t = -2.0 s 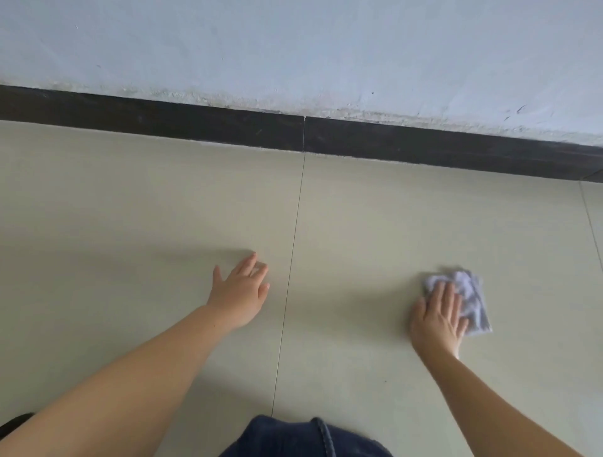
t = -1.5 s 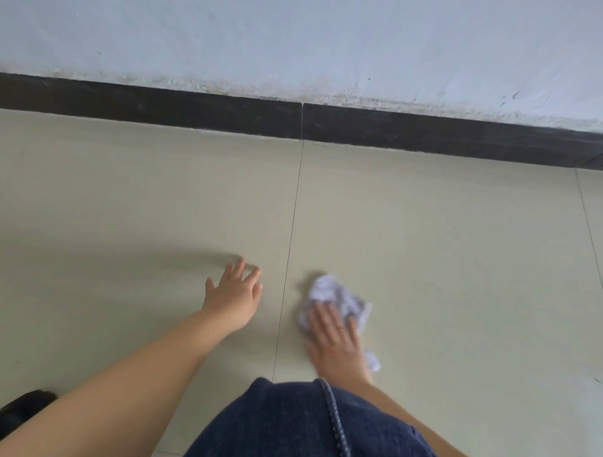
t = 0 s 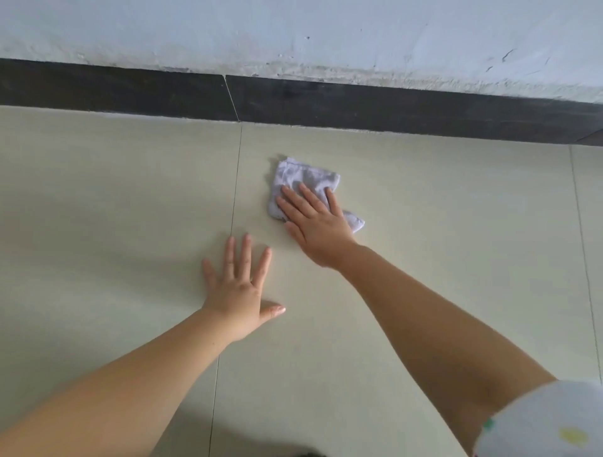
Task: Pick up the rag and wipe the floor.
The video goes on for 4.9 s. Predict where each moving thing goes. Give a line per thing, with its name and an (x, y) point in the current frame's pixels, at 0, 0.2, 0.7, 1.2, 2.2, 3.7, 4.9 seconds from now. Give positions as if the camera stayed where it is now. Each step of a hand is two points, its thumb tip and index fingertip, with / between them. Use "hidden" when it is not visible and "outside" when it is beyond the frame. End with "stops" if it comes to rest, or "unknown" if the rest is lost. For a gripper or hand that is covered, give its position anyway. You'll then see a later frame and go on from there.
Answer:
light purple rag: (307, 192) (417, 180) (413, 228) (413, 258) (555, 353) (519, 274) outside
left hand: (284, 303)/(262, 246) (283, 304)/(259, 245) (253, 266)/(260, 227) (328, 294)/(342, 237) (382, 318)/(379, 279) (405, 309)/(390, 257) (466, 306)/(429, 260)
right hand: (289, 220)/(281, 193) (391, 199)/(398, 170) (376, 240)/(391, 215) (401, 291)/(391, 257) (506, 344)/(525, 323) (478, 300)/(485, 263) (586, 213)/(591, 191)

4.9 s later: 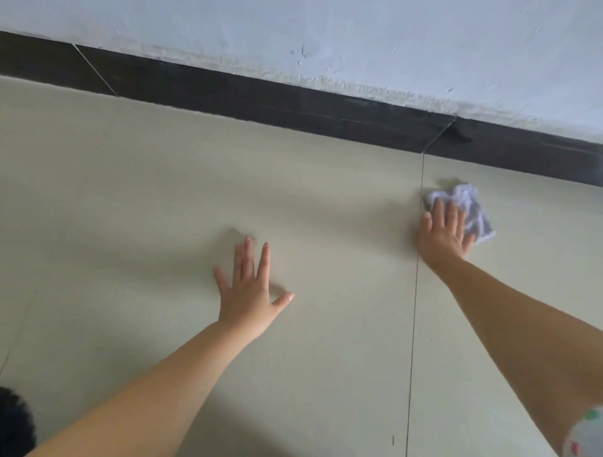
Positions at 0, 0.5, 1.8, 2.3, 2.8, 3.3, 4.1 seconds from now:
light purple rag: (459, 214) (337, 167) (378, 324) (480, 373) outside (523, 260) (488, 221)
left hand: (292, 288)/(262, 239) (316, 298)/(287, 239) (317, 288)/(340, 259) (342, 312)/(372, 280) (415, 309)/(416, 254) (411, 309)/(368, 241) (383, 307)/(366, 241)
right hand: (425, 216)/(438, 198) (314, 184)/(315, 161) (350, 346)/(347, 324) (438, 366)/(457, 342) (576, 379)/(592, 366) (495, 269)/(488, 245) (450, 232)/(452, 212)

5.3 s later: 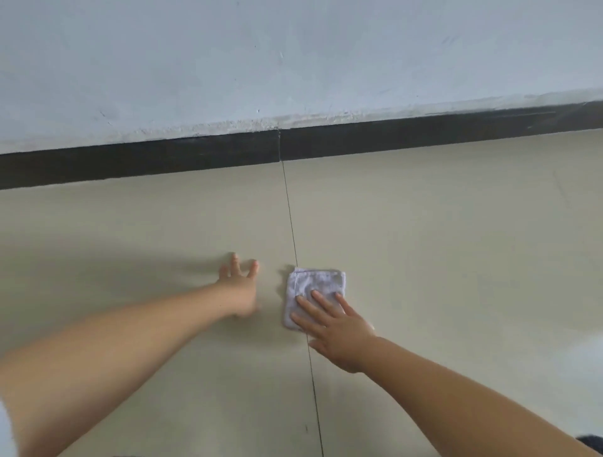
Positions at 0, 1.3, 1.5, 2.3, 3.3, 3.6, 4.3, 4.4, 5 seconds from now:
light purple rag: (315, 297) (469, 186) (518, 216) (492, 249) (403, 353) outside outside (601, 251) (544, 181)
left hand: (264, 302)/(250, 257) (375, 297)/(351, 271) (375, 298)/(350, 272) (366, 294)/(346, 272) (367, 326)/(349, 302) (440, 313)/(422, 284) (495, 253)/(486, 218) (501, 253)/(480, 208) (498, 272)/(475, 213)
right hand: (311, 341)/(292, 310) (452, 201)/(446, 181) (486, 224)/(493, 206) (462, 273)/(463, 250) (417, 389)/(395, 360) (597, 308)/outside outside (569, 260)/(570, 241) (521, 197)/(522, 176)

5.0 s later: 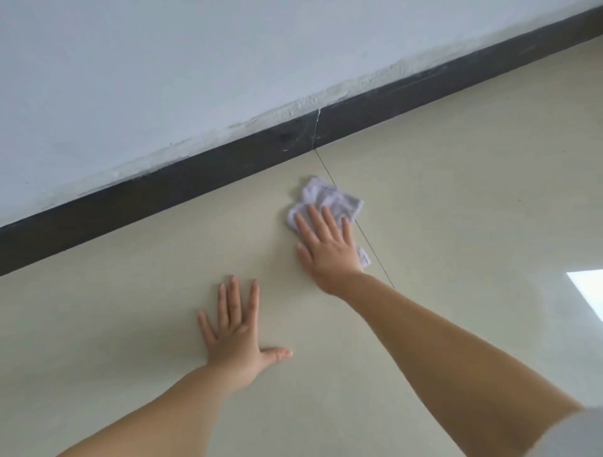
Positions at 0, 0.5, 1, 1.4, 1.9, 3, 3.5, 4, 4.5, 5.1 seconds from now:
light purple rag: (325, 210) (391, 178) (517, 312) (412, 262) (343, 365) (314, 232) (292, 203) (283, 192) (274, 262) (209, 450)
left hand: (293, 348)/(244, 281) (293, 343)/(248, 278) (293, 347)/(252, 276) (291, 350)/(253, 276) (292, 348)/(253, 276) (293, 346)/(250, 278) (292, 349)/(251, 277) (199, 384)/(169, 330) (116, 449)/(89, 416) outside/(93, 434)
right hand: (302, 238)/(302, 208) (356, 178)/(373, 163) (478, 289)/(505, 286) (391, 282)/(388, 258) (327, 408)/(317, 372) (311, 273)/(297, 248) (281, 234)/(274, 208) (253, 214)/(256, 188) (261, 294)/(254, 264) outside

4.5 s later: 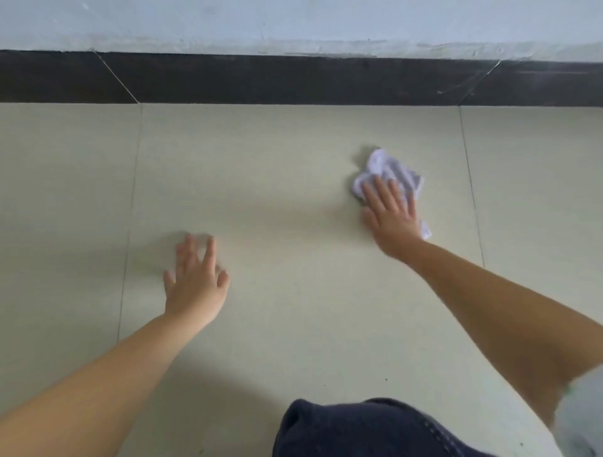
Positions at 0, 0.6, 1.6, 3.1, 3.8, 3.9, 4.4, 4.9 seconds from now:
light purple rag: (388, 184) (286, 298) (409, 292) (298, 296) hidden hidden hidden hidden
left hand: (219, 265)/(207, 234) (199, 285)/(206, 248) (258, 298)/(256, 265) (126, 342)/(140, 338) unknown
right hand: (367, 204)/(367, 181) (295, 340)/(274, 317) (395, 333)/(384, 277) (348, 341)/(289, 324) unknown

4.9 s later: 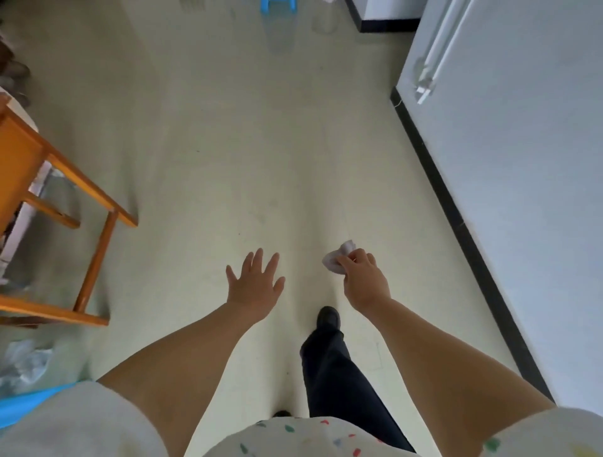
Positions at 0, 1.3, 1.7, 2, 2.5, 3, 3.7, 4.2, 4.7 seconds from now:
light purple rag: (339, 258) (333, 13) outside outside outside outside outside outside outside
left hand: (281, 275)/(275, 250) (297, 14)/(293, 7) outside outside outside outside outside outside outside
right hand: (352, 275)/(338, 257) (340, 16)/(333, 13) outside outside outside outside outside outside outside

